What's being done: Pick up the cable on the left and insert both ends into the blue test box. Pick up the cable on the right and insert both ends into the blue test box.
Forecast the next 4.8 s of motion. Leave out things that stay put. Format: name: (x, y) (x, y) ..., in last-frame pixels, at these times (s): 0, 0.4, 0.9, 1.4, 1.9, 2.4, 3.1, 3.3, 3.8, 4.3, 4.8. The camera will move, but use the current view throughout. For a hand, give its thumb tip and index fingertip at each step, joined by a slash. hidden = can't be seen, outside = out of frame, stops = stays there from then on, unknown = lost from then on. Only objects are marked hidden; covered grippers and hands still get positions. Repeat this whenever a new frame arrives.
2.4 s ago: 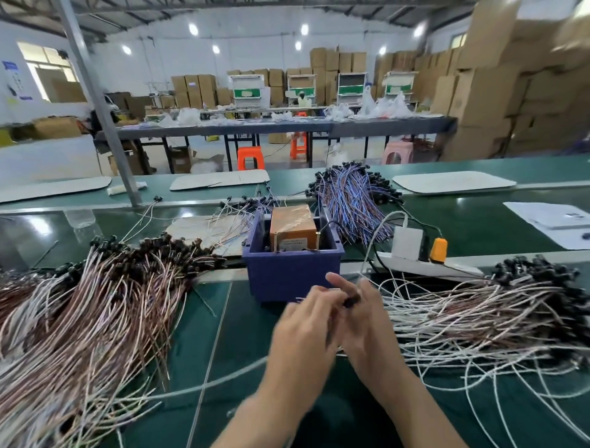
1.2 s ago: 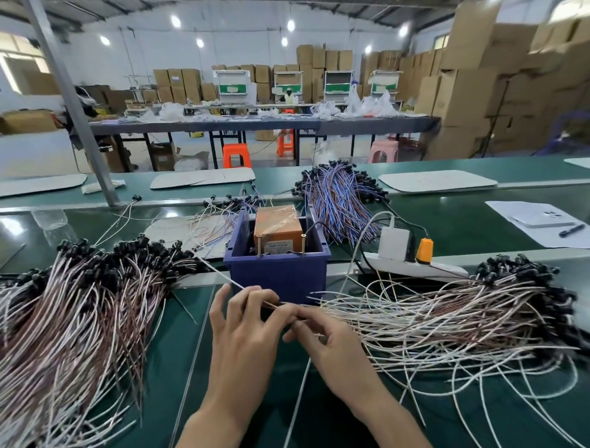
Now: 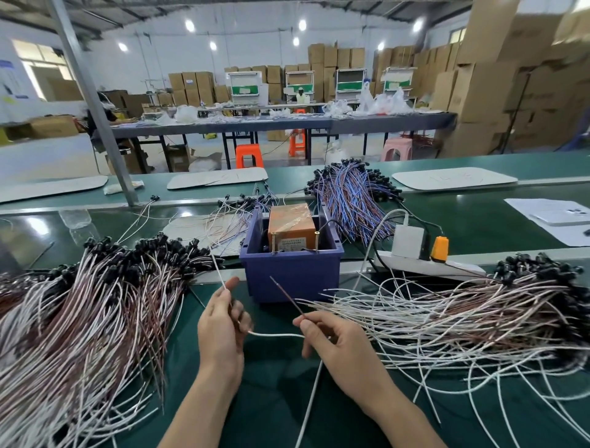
white and brown cable with black indicator lamp: (290, 335) (308, 350) (307, 352) (307, 352) (307, 352) (305, 352) (344, 359) (355, 357) (358, 344) hidden hidden
left hand: (226, 290)/(238, 280) (244, 291)/(252, 285) (231, 296)/(241, 301) (250, 295)/(247, 324) (252, 299)/(249, 328) (253, 300)/(247, 328) (335, 336)/(339, 298) (351, 344)/(356, 329) (347, 317)/(346, 317) (418, 290)/(436, 257) (164, 273)/(167, 273)
right hand: (301, 322)/(293, 322) (339, 294)/(340, 277) (340, 295)/(331, 279) (342, 291)/(339, 290) (339, 289)/(334, 288) (339, 288)/(333, 286) (374, 281)/(345, 289) (394, 280)/(367, 285) (456, 271)/(456, 247) (415, 289)/(441, 252) (312, 325)/(302, 300)

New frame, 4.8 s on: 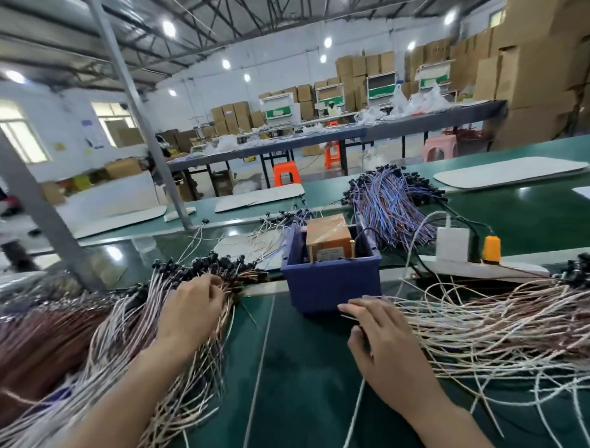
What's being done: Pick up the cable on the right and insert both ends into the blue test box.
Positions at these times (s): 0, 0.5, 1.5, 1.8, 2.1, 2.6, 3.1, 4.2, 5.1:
white and brown cable with black indicator lamp: hidden hidden hidden hidden (208, 331) (223, 339) (337, 389) (352, 296) (330, 325)
left hand: (217, 287)/(219, 287) (213, 292)/(209, 291) (218, 298)/(209, 287) (221, 297)/(213, 285) (202, 276)/(213, 286) (220, 260)/(217, 241) (413, 358)/(426, 351) (341, 317)/(337, 310) (275, 296)/(284, 283)
right hand: (355, 332)/(342, 308) (363, 336)/(349, 310) (369, 332)/(356, 309) (370, 330)/(357, 309) (372, 330)/(359, 307) (373, 323)/(360, 304) (436, 288)/(414, 282) (371, 316)/(359, 309) (346, 337)/(339, 322)

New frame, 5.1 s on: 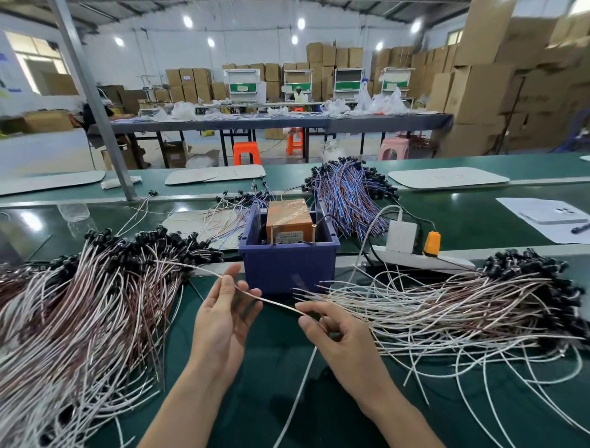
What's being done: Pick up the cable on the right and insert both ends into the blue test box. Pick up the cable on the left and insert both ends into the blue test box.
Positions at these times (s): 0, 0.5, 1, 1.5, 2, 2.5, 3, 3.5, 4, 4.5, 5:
white and brown cable with black indicator lamp: (286, 307) (301, 336) (301, 339) (299, 331) (298, 332) (297, 331) (296, 332) (306, 315) (341, 341) (361, 340) hidden
left hand: (230, 276)/(241, 263) (239, 286)/(246, 275) (241, 285)/(245, 289) (244, 289)/(250, 296) (248, 290)/(255, 300) (255, 291)/(260, 298) (257, 291)/(261, 298) (248, 289)/(233, 269) (331, 330)/(332, 327) (339, 294)/(338, 289) (426, 274)/(438, 249)
right hand: (302, 318)/(295, 304) (338, 297)/(313, 296) (354, 277)/(338, 283) (330, 267)/(328, 268) (324, 269)/(324, 269) (326, 268)/(325, 269) (324, 268)/(323, 270) (345, 266)/(330, 269) (388, 259)/(379, 270) (439, 270)/(455, 252) (432, 281)/(459, 256)

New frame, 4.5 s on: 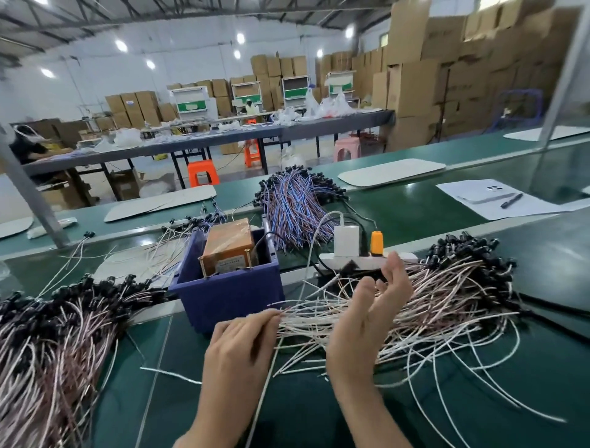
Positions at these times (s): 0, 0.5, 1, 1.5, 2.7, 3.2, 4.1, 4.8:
white and brown cable with black indicator lamp: hidden hidden hidden hidden (214, 416) (254, 350) (226, 341) (240, 393)
left hand: (276, 322)/(279, 314) (366, 280)/(374, 253) (115, 325)/(116, 318) (92, 332)/(73, 331) (294, 380)/(314, 356) (241, 347)/(242, 344) (161, 328)/(181, 320) (157, 344)/(167, 342)
right hand: (370, 278)/(385, 255) (367, 291)/(389, 259) (242, 344)/(226, 324) (254, 345)/(239, 328) (306, 297)/(290, 305) (305, 296)/(290, 299) (242, 346)/(233, 346) (274, 317)/(264, 312)

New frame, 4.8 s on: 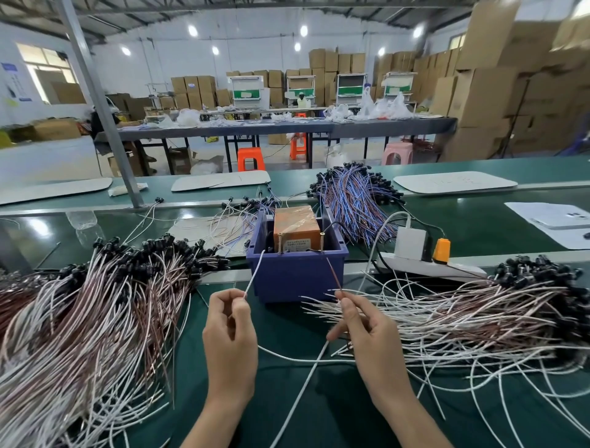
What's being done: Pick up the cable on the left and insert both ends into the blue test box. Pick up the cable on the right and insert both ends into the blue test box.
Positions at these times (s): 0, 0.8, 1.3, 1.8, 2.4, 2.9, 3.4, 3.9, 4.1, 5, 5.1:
white and brown cable with black indicator lamp: (309, 361) (306, 361) (304, 361) (305, 362) (309, 358) (354, 347) (386, 321) hidden hidden hidden hidden
left hand: (240, 301)/(249, 302) (234, 294)/(245, 293) (235, 290)/(245, 291) (239, 290)/(249, 289) (216, 295)/(204, 280) (342, 349)/(346, 347) (362, 299)/(368, 295) (410, 286)/(407, 276) (242, 273)/(250, 280) (36, 314)/(19, 331) (41, 309)/(23, 333)
right hand: (345, 300)/(333, 294) (339, 280)/(327, 275) (336, 279)/(322, 275) (334, 278)/(321, 278) (354, 279)/(339, 270) (409, 273)/(393, 280) (477, 297)/(485, 272) (435, 298)/(433, 276) (377, 301)/(370, 281) (198, 325)/(198, 308) (198, 326)/(197, 308)

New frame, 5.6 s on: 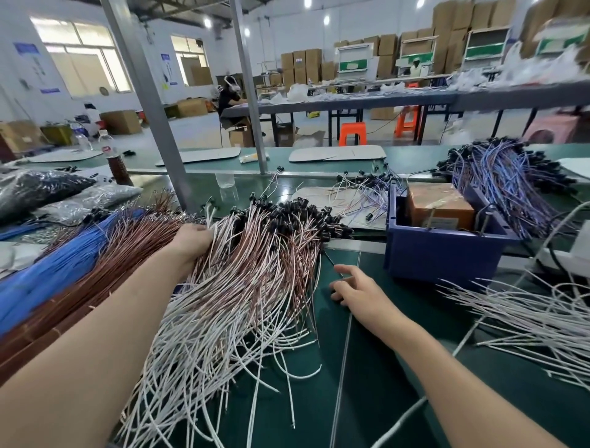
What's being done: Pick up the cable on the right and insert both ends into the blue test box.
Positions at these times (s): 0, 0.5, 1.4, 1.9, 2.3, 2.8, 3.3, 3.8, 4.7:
small bunch of white and brown cables: (191, 259) (190, 241) (390, 274) (491, 315) (478, 359) (502, 377) stops
white and brown cable with black indicator lamp: hidden hidden hidden hidden hidden (463, 334) (510, 255) (467, 282) (457, 292)
left hand: (215, 235)/(219, 242) (206, 209)/(203, 221) (440, 255)/(437, 254) (461, 303)/(462, 303) (439, 336)/(439, 332) (444, 322)/(450, 324) (453, 224)/(480, 247) (398, 237)/(403, 240) (460, 196)/(480, 193)
right hand: (335, 281)/(331, 267) (340, 280)/(334, 266) (446, 254)/(416, 246) (564, 329)/(538, 315) (543, 364)/(514, 347) (514, 359)/(507, 364) (579, 259)/(581, 251) outside (459, 292)/(439, 295)

